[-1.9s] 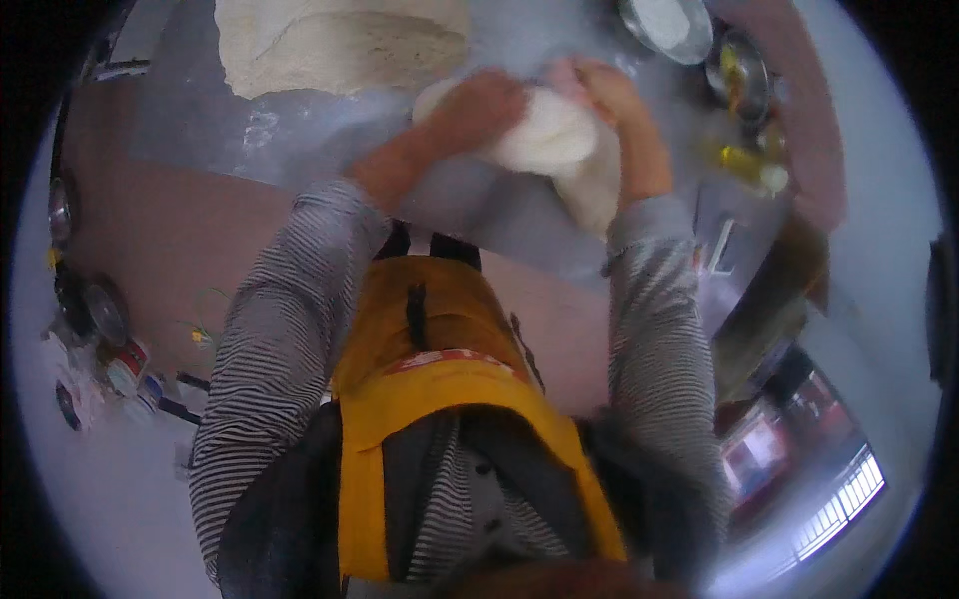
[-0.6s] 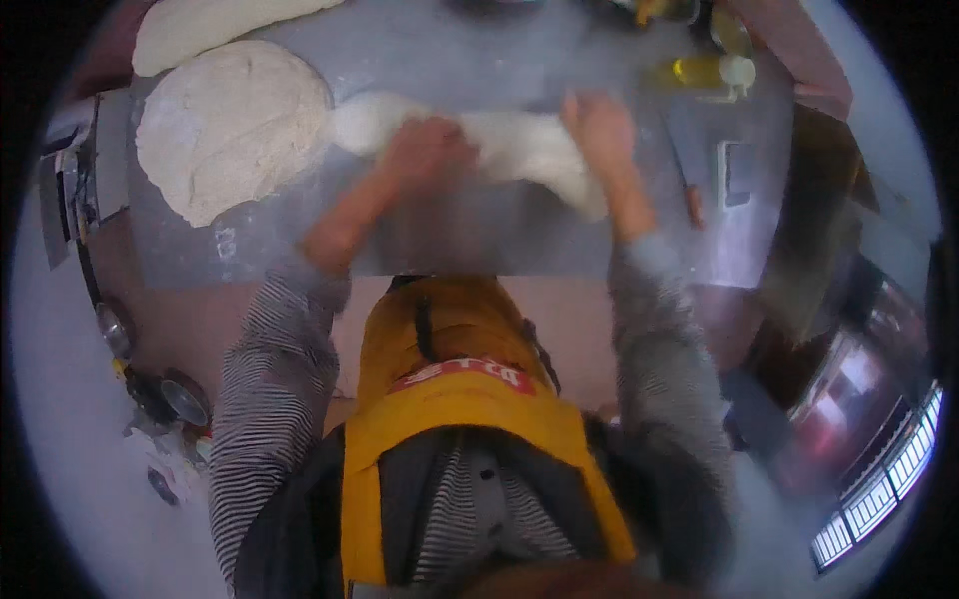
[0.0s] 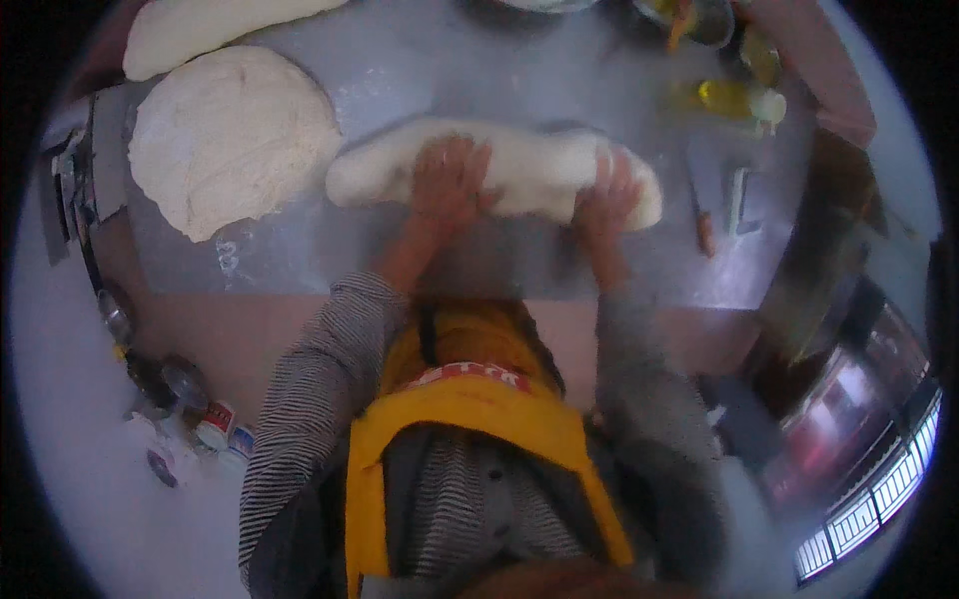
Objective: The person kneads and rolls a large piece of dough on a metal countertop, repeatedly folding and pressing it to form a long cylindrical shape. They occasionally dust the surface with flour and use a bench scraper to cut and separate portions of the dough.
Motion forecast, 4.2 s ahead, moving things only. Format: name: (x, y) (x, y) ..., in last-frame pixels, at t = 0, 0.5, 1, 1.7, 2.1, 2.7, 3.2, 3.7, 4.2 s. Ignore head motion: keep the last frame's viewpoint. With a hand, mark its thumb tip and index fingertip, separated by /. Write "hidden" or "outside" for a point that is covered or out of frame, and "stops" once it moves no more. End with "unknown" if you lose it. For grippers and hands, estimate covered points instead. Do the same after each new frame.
long rolled dough log: (502, 168) (519, 63) (507, 227) (499, 152) (487, 231) (461, 157) (468, 244) (464, 172) (474, 245)
left hand: (493, 182)/(484, 147) (469, 16)/(452, 11) (463, 259)/(458, 244) (460, 117)/(449, 121) (413, 272)/(414, 257) (420, 141)/(421, 126) (405, 269)/(402, 253) (397, 170)/(394, 154) (421, 262)/(418, 242)
right hand: (580, 185)/(599, 152) (588, 58)/(595, 45) (547, 219)/(554, 193) (556, 93)/(563, 97) (460, 232)/(464, 206) (450, 88)/(462, 86) (417, 244)/(412, 219) (426, 95)/(430, 99) (514, 239)/(516, 211)

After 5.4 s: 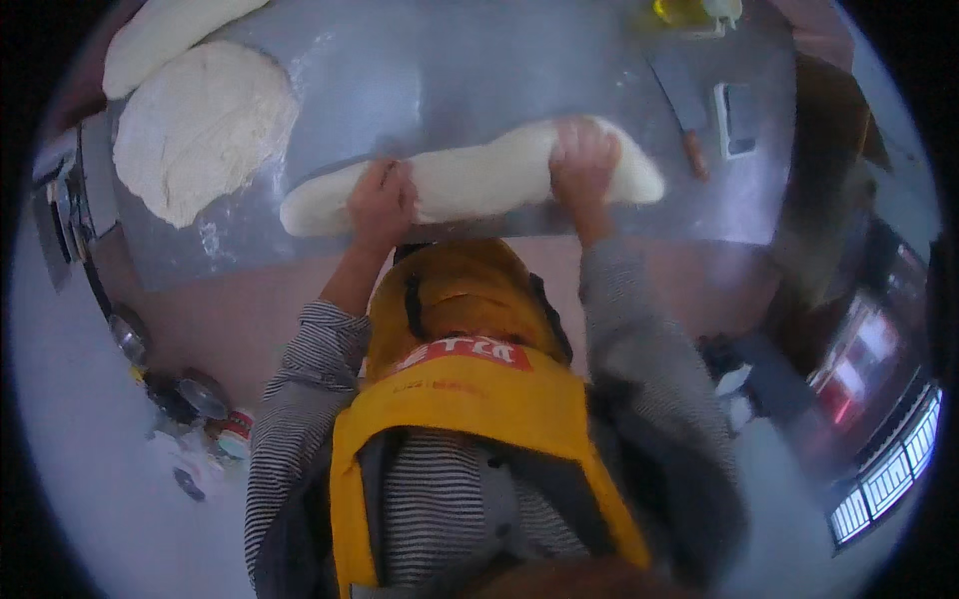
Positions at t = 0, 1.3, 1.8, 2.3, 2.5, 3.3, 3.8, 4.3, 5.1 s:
long rolled dough log: (479, 180) (177, 36) outside outside outside outside stops
large dough mound: (204, 130) (204, 130) (204, 130) (204, 130) (204, 130) (187, 123) (215, 144) (214, 131) (209, 153)

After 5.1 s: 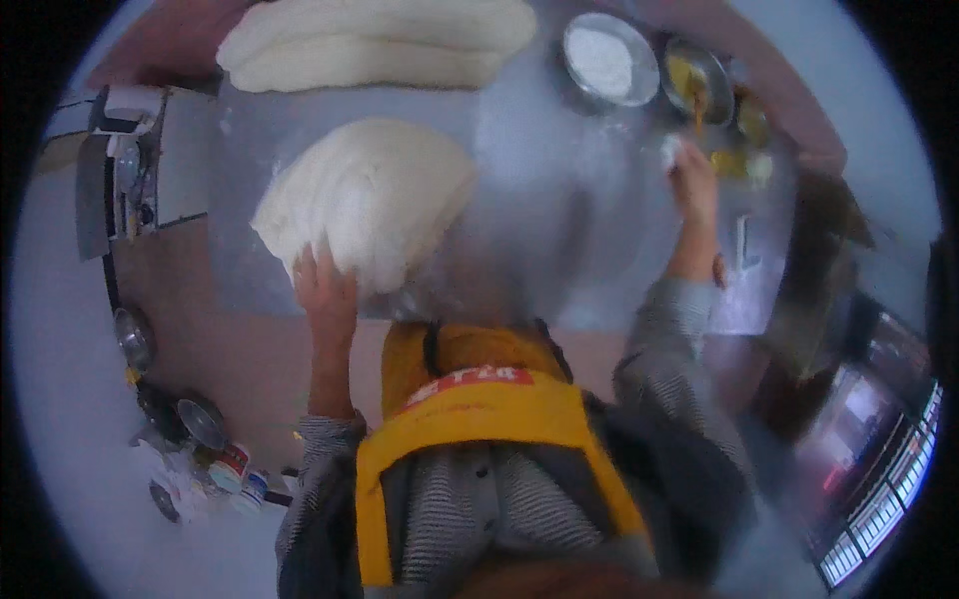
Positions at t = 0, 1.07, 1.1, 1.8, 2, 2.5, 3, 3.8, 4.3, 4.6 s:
large dough mound: (364, 199) (364, 199) (364, 199) (364, 199) (364, 199) (364, 199) (364, 199) (336, 205) (326, 209) (331, 202)
cleaver with wooden handle: (719, 258) (719, 258) (719, 258) (719, 258) (719, 258) (708, 242) (512, 222) (284, 251) (319, 275) (268, 223)
left hand: (352, 270)/(325, 238) (354, 334)/(346, 313) (349, 336)/(342, 315) (360, 342)/(353, 317) (369, 346)/(360, 323) (359, 374)/(346, 348) (377, 256)/(337, 203) (356, 256)/(325, 226) (346, 261)/(317, 232) (342, 255)/(314, 229)
right hand: (678, 148)/(671, 141) (635, 247)/(636, 238) (623, 251)/(625, 242) (609, 234)/(615, 227) (652, 240)/(657, 234) (697, 248)/(709, 250) (553, 262)/(557, 239) (391, 249)/(389, 221) (427, 283)/(424, 253) (376, 220)/(381, 204)

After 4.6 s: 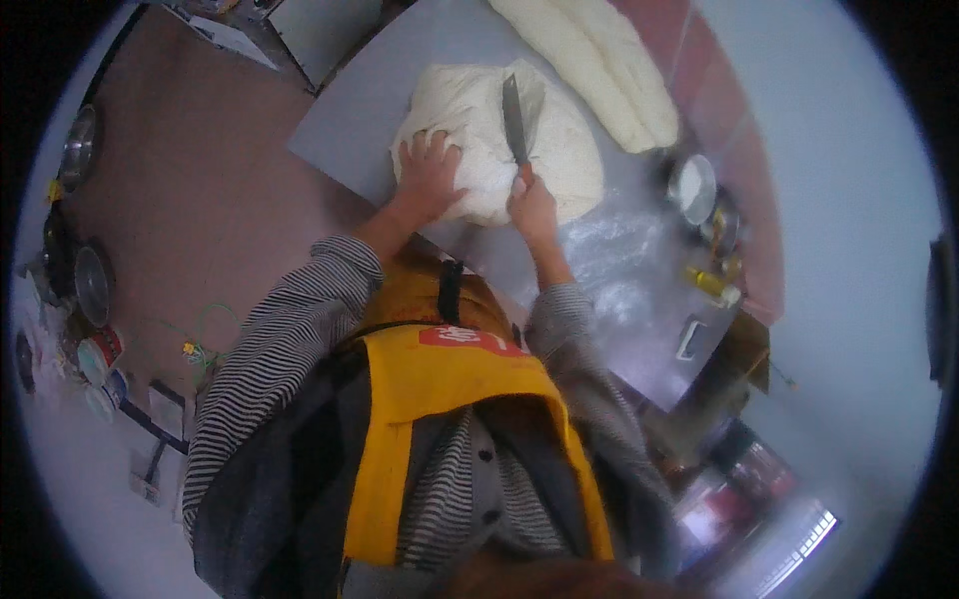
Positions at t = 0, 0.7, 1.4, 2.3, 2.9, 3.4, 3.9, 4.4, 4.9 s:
large dough mound: (499, 144) (494, 150) (549, 156) stops
cut chunk of dough: hidden hidden (467, 143) (461, 164) (429, 150) (432, 155) (437, 180) (588, 301) (623, 295)
cleaver with wooden handle: (515, 127) (528, 238) (575, 219) (536, 215) (644, 340) (652, 338) stops
left hand: (463, 189)/(454, 150) (489, 219)/(505, 182) (466, 137)/(479, 106) (448, 125)/(440, 79) (370, 152)/(368, 105) (389, 123)/(431, 73) (384, 194)/(395, 159) (580, 335)/(575, 266) (620, 278)/(613, 243)
right hand: (522, 184)/(523, 174) (522, 263)/(526, 247) (557, 271)/(562, 257) (538, 278)/(543, 265) (629, 355)/(638, 352) (511, 277)/(512, 260) (435, 226)/(429, 207) (614, 310)/(595, 273) (624, 289)/(624, 281)

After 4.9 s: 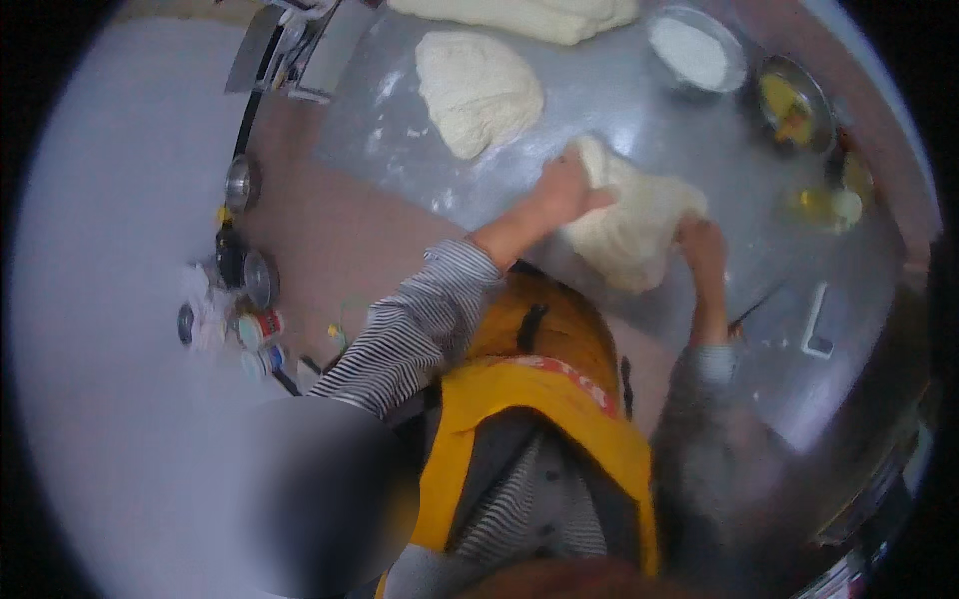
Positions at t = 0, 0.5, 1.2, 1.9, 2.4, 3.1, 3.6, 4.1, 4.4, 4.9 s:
cut chunk of dough: (632, 217) (628, 185) (624, 176) stops
cleaver with wooden handle: (754, 308) (754, 308) (769, 318) (385, 164) (458, 120) (421, 142) (428, 119) (428, 77) (443, 117) (428, 102)
left hand: (617, 190)/(594, 146) (642, 195)/(635, 153) (430, 290)/(429, 283) (365, 263)/(369, 263) (369, 307)/(373, 306) (362, 288)/(365, 284) (365, 259)/(368, 259) (351, 224)/(355, 220) (361, 219)/(365, 218) (387, 204)/(390, 203)
right hand: (684, 232)/(691, 225) (650, 180)/(667, 160) (741, 337)/(754, 338) (415, 196)/(430, 190) (473, 151)/(490, 153) (453, 170)/(468, 173) (436, 147)/(448, 155) (450, 111)/(453, 126) (467, 153)/(459, 178) (456, 141)/(471, 146)

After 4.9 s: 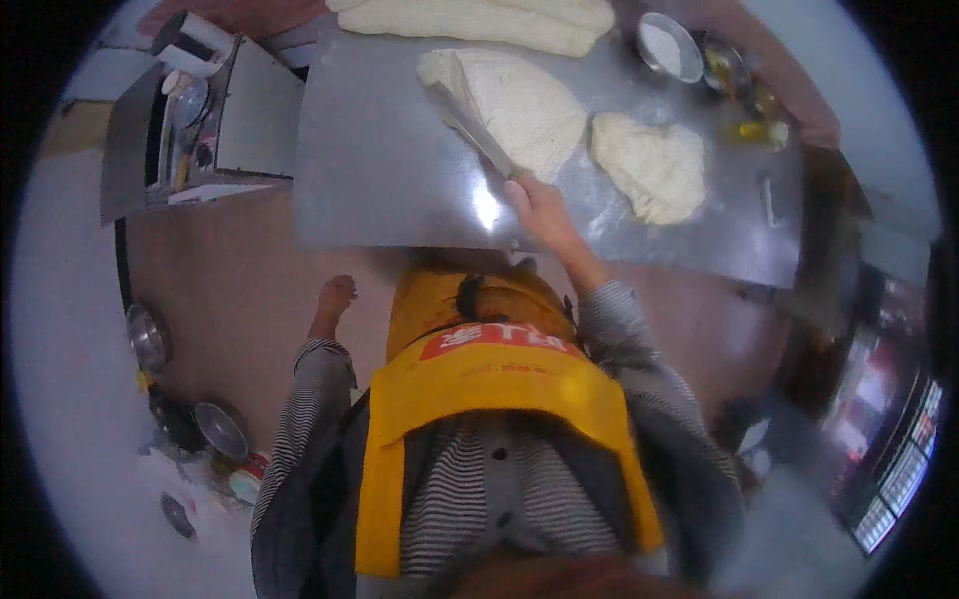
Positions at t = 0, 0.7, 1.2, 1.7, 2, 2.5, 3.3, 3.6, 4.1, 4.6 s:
cut chunk of dough: (652, 165) (652, 165) (650, 171) (647, 181) (654, 206) (642, 176) (655, 180) (655, 190) (638, 192) (639, 157)
cleaver with wooden handle: (477, 138) (712, 164) (731, 226) stops
left hand: (356, 286)/(354, 284) (476, 239)/(469, 227) (615, 135)/(602, 106) (655, 164)/(636, 146) (650, 240)/(650, 216) (644, 153)/(633, 127) (638, 221)/(649, 196) (656, 186)/(660, 166) (623, 188)/(609, 166) (615, 129)/(605, 124)
right hand: (515, 176)/(516, 178) (698, 205)/(696, 202) (726, 249)/(729, 250) (655, 130)/(653, 121) (669, 209)/(668, 191) (659, 159)/(669, 137) (668, 164)/(672, 148) (642, 218)/(651, 192) (638, 190)/(644, 163) (658, 125)/(653, 124)

